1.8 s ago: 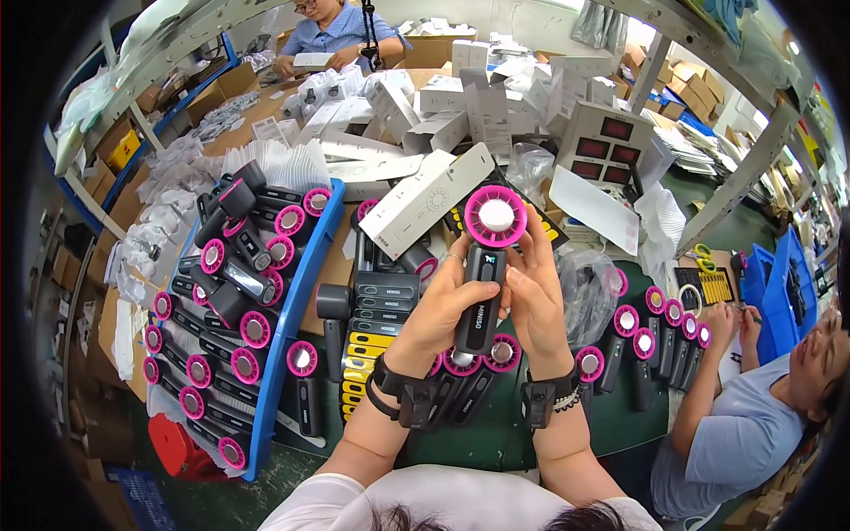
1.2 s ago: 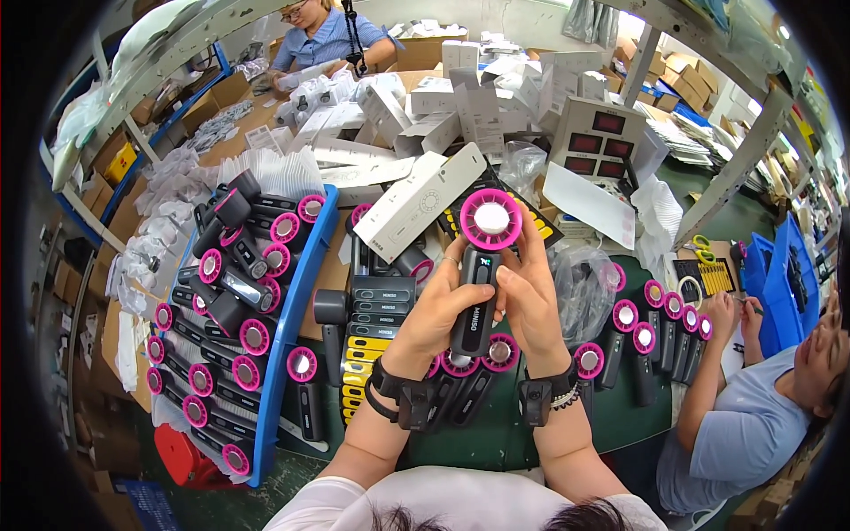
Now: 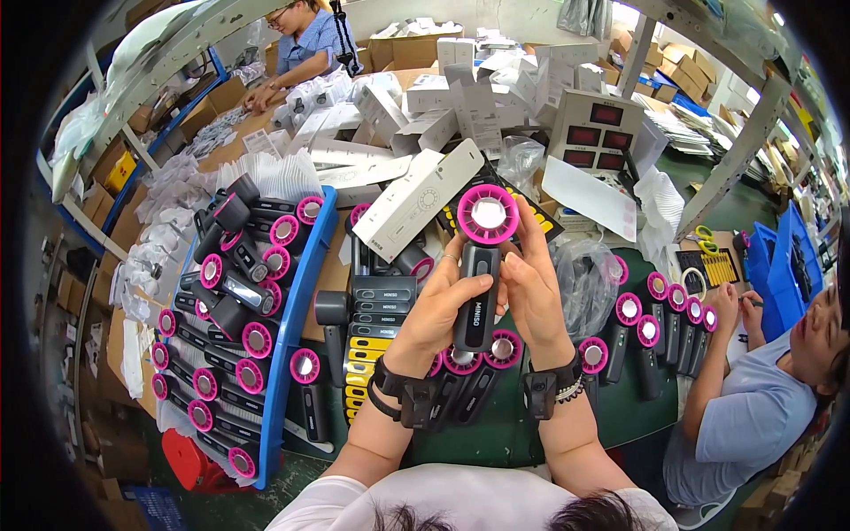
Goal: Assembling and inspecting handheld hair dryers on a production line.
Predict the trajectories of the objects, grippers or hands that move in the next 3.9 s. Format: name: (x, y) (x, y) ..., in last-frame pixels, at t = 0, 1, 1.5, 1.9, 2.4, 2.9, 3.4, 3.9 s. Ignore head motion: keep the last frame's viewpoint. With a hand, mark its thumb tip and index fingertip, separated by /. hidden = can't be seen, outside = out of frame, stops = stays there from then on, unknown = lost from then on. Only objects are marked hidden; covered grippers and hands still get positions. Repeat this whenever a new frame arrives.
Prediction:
black handheld dryer with pink ring: (482, 263) (219, 419) (134, 393) (166, 377) (181, 378) (188, 378) (181, 361) (181, 361)
left hand: (491, 278)/(478, 228) (246, 447)/(241, 420) (138, 385)/(131, 364) (168, 377)/(173, 365) (183, 379)/(186, 376) (187, 380)/(187, 375) (172, 383)/(173, 365) (271, 450)/(265, 433)
right hand: (511, 257)/(522, 202) (601, 329)/(595, 265) (599, 326)/(591, 265) (590, 317)/(582, 262) (572, 315)/(566, 261) (548, 332)/(532, 286) (534, 347)/(515, 309) (535, 364)/(514, 332)

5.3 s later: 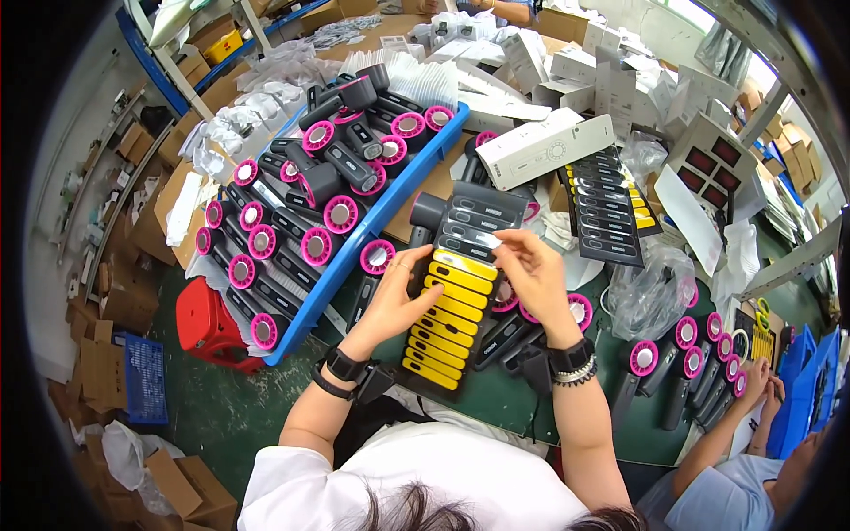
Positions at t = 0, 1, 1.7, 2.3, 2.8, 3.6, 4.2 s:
black handheld dryer with pink ring: (634, 380) (634, 380) (634, 380) (634, 380) (634, 380) (629, 345) (553, 268)
black and yellow sticker sheet: (458, 289) (478, 290) (489, 287) (504, 264) (508, 258) (489, 269) (489, 269)
black MINISO panel sticker: (466, 250) (482, 253) (491, 266) (571, 250) (667, 385) (651, 384) (607, 334)
left hand: (437, 290)/(432, 253) (469, 270)/(482, 254) (475, 280)/(487, 258) (505, 223)/(513, 219) (509, 216)/(501, 187) (599, 370)/(613, 351) (551, 253)/(583, 258)
right hand: (497, 258)/(494, 240) (489, 267)/(488, 248) (493, 272)/(495, 261) (575, 266)/(583, 254) (646, 378)/(670, 370) (618, 374)/(660, 363) (581, 333)/(612, 308)

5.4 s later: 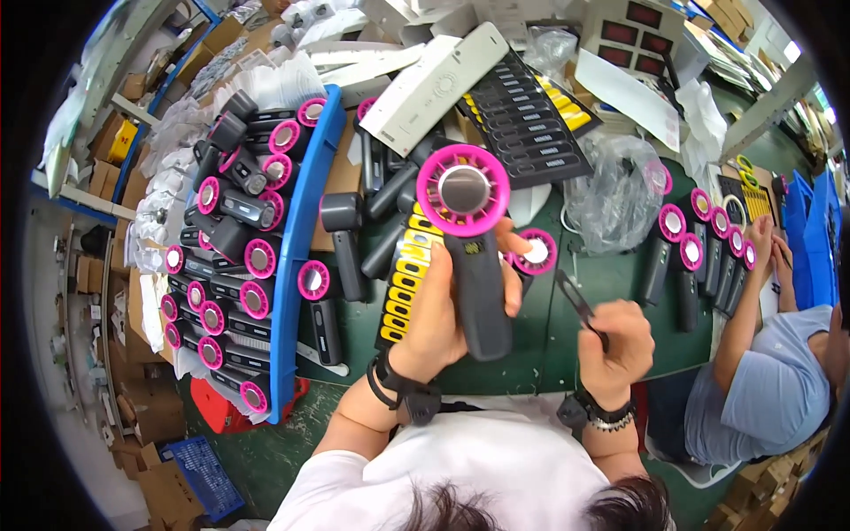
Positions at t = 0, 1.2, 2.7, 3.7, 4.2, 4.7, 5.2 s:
black handheld dryer with pink ring: (471, 242) (448, 264) (452, 257) (449, 263) (442, 262) (441, 262) (434, 231)
black MINISO panel sticker: (582, 305) (475, 296) (476, 290) (472, 297) (466, 298) (461, 300) (450, 277)
left hand: (444, 242)/(506, 215) (409, 262)/(474, 228) (448, 266)/(479, 227) (453, 261)/(475, 235) (462, 273)/(470, 231) (471, 293)/(470, 236) (453, 255)/(462, 209)
right hand: (572, 327)/(593, 319) (470, 331)/(473, 304) (472, 321)/(474, 293) (474, 332)/(472, 308) (482, 343)/(479, 326) (478, 353)/(477, 340) (470, 345)/(462, 334)

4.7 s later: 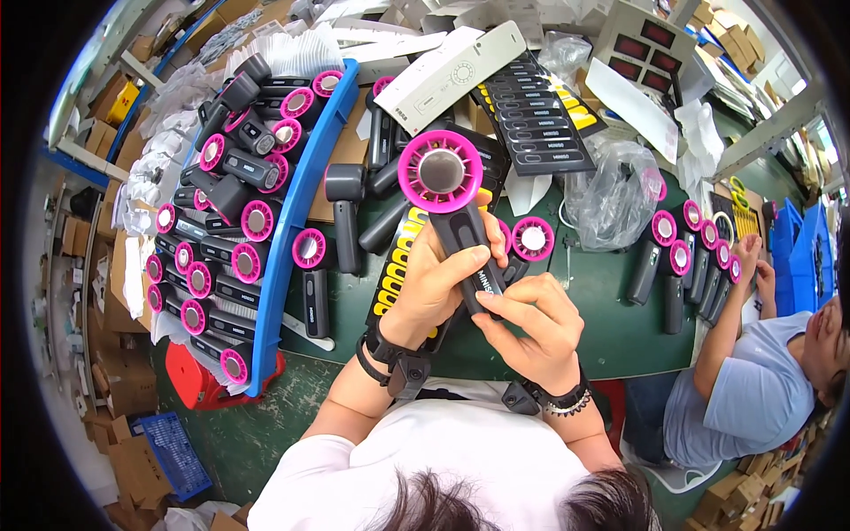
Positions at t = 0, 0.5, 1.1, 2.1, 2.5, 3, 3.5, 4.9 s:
black handheld dryer with pink ring: (457, 216) (456, 182) (494, 119) (498, 118) (499, 125) (487, 122) (500, 127) hidden
black MINISO panel sticker: (473, 256) (469, 226) (506, 156) (505, 151) (507, 158) (496, 154) (509, 161) hidden
left hand: (486, 247)/(486, 196) (476, 204)/(484, 167) (514, 133)/(525, 115) (501, 115)/(522, 112) (503, 122)/(521, 119) (506, 131)/(516, 120) (516, 143)/(526, 122) unknown
right hand: (482, 315)/(487, 296) (480, 300)/(478, 282) (512, 233)/(516, 208) (508, 218)/(512, 196) (507, 225)/(509, 202) (501, 221)/(505, 200) (511, 226)/(516, 200) (496, 212)/(526, 190)

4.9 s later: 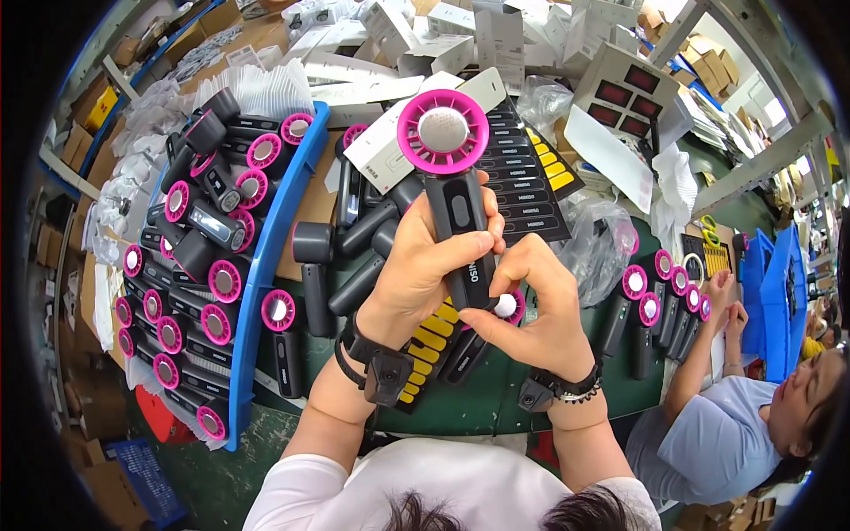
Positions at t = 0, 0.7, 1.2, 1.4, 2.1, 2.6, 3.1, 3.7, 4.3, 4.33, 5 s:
black handheld dryer with pink ring: hidden (447, 192) (498, 209) (490, 208) (527, 176) (531, 154) (540, 182) (536, 200) (532, 207) stops
black MINISO panel sticker: hidden (456, 230) (497, 253) (488, 251) (527, 217) (528, 191) (535, 225) (532, 241) (530, 247) stops
right hand: (468, 316)/(501, 296) (467, 308)/(495, 278) (489, 263)/(531, 168) (478, 275)/(531, 169) (512, 218)/(569, 132) (524, 264)/(568, 130) (562, 216)/(577, 124) (564, 226)/(564, 136) (554, 226)/(561, 141) (552, 225)/(559, 142) (540, 221)/(553, 142)

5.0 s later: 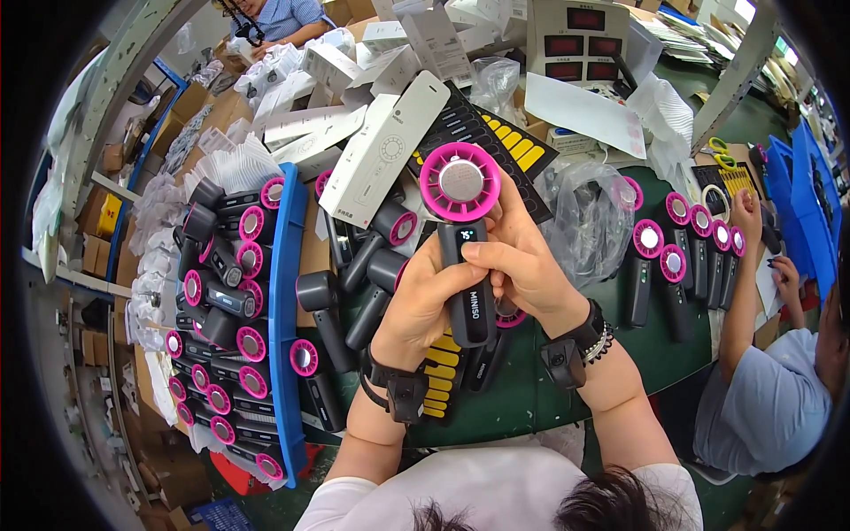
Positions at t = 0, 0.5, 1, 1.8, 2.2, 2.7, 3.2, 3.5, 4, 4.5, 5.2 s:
black handheld dryer with pink ring: (464, 236) (463, 232) (457, 232) (459, 234) (459, 244) (505, 403) (444, 452) (378, 463) (387, 466) (414, 483) (429, 462)
black MINISO panel sticker: (471, 275) (470, 272) (467, 271) (467, 273) (468, 286) (505, 430) (440, 465) (379, 482) (392, 489) (414, 503) (431, 483)
right hand: (471, 249)/(477, 154) (477, 243)/(477, 150) (465, 241)/(470, 148) (476, 232)/(473, 151) (487, 228)/(473, 160) (502, 395)/(506, 284) (456, 450)/(449, 362) (387, 484)/(347, 386) (386, 493)/(343, 406) (417, 515)/(379, 418) (448, 503)/(436, 387)

